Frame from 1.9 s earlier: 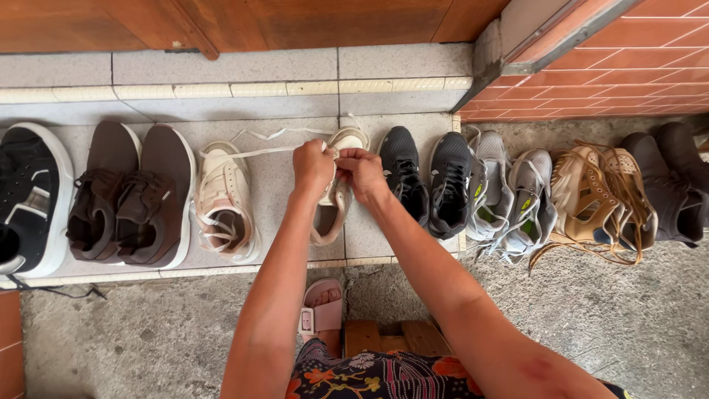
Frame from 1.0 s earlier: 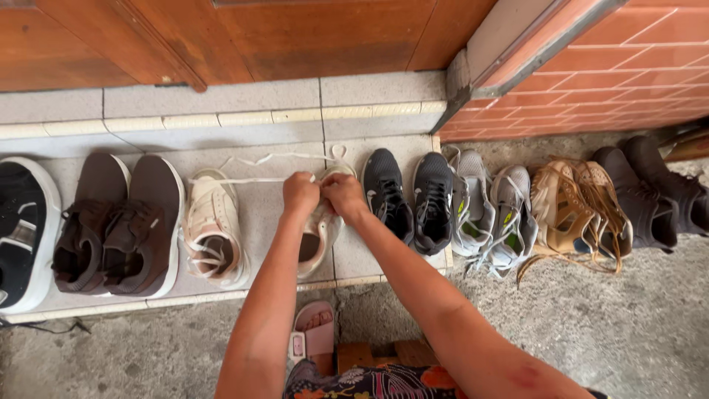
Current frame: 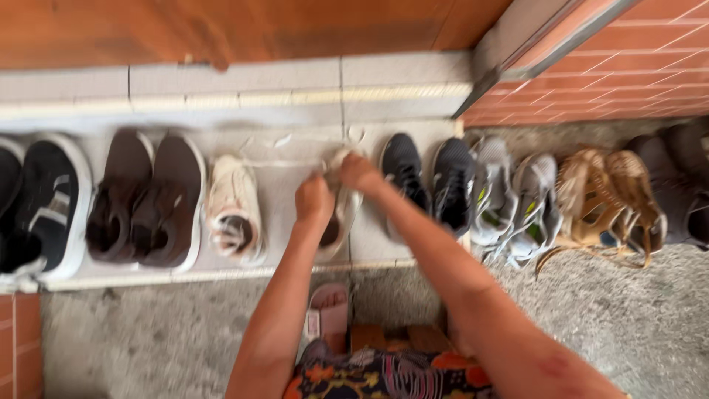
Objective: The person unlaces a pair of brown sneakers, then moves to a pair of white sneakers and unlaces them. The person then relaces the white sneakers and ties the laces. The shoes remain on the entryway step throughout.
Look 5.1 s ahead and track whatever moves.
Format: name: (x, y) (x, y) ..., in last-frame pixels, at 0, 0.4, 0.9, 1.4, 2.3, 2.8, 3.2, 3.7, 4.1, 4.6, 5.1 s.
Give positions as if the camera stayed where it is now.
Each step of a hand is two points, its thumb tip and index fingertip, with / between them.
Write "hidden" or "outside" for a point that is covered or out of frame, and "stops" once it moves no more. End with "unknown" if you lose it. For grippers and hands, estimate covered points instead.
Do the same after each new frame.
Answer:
white shoelace: (294, 164) (296, 165) (294, 160) (290, 163) (296, 164) (292, 166) (279, 173) (295, 120) (312, 149) (338, 162) (346, 152)
left hand: (325, 186)/(322, 181) (334, 167)/(337, 166) (331, 165)/(329, 156) (339, 161)/(339, 159) (344, 153)/(344, 149) (340, 147)/(337, 149) (322, 139)/(322, 144) (224, 65)/(230, 66) (290, 127)/(295, 134) (303, 172)/(304, 175) (317, 163)/(317, 164)
right hand: (337, 177)/(331, 174) (339, 156)/(342, 161) (343, 181)/(344, 170) (348, 165)/(346, 163) (351, 155)/(349, 156) (332, 193)/(360, 174) (339, 205)/(363, 186) (343, 205)/(363, 184) (338, 163)/(351, 180) (360, 169)/(359, 166) (359, 158)/(361, 144)

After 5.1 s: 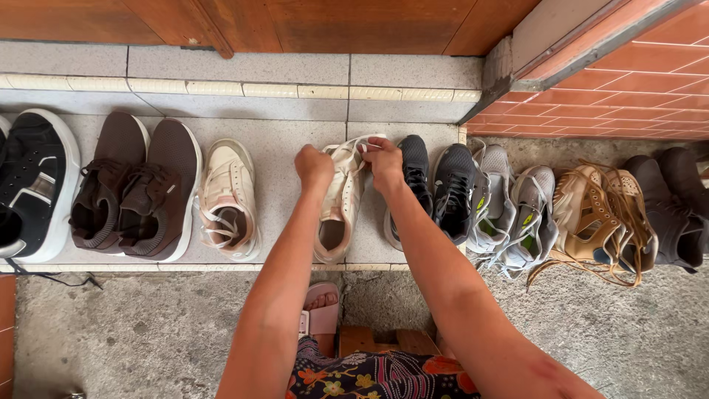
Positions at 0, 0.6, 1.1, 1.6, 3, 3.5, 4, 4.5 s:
white sneaker: (341, 199) (343, 202) (343, 195) (346, 216) (351, 211) (350, 204) stops
white shoelace: (350, 147) (343, 150) (336, 147) (350, 167) (330, 285) (342, 202) (353, 208) (351, 193)
left hand: (320, 156)/(320, 157) (326, 152)/(325, 151) (322, 136)/(321, 139) (345, 97)/(343, 106) (291, 83)/(288, 194) (446, 294)/(449, 308) (339, 208)/(347, 211) (347, 197)/(335, 187)
right hand: (363, 155)/(367, 141) (361, 145)/(359, 126) (347, 165)/(359, 142) (344, 200)/(353, 165) (317, 225)/(324, 194) (351, 204)/(351, 192) (358, 192)/(363, 191) (352, 169)/(354, 175)

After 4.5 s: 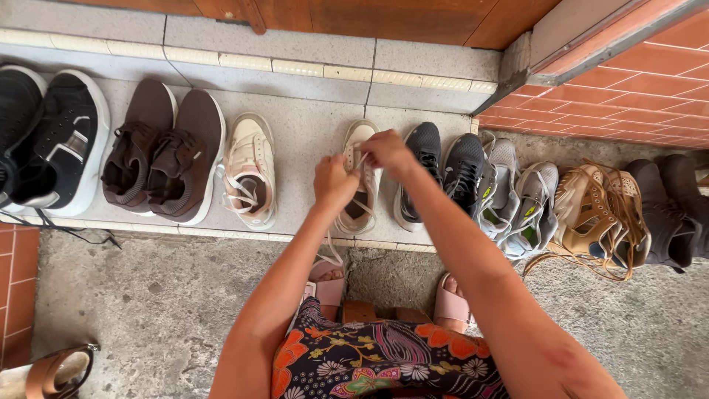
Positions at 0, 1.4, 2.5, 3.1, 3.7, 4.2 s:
white sneaker: (359, 177) (359, 177) (360, 153) stops
white shoelace: (359, 168) (395, 143) (393, 148) (393, 143) (399, 147) (387, 142)
left hand: (355, 171)/(344, 162) (356, 169)/(342, 162) (346, 139)/(349, 140) (374, 145)/(369, 141) (370, 147)/(369, 138) (369, 148)/(371, 136)
right hand: (362, 145)/(363, 152) (436, 139)/(437, 141) (414, 167)/(411, 169) (419, 152)/(418, 145) (440, 168)/(441, 162) (400, 130)/(400, 132)

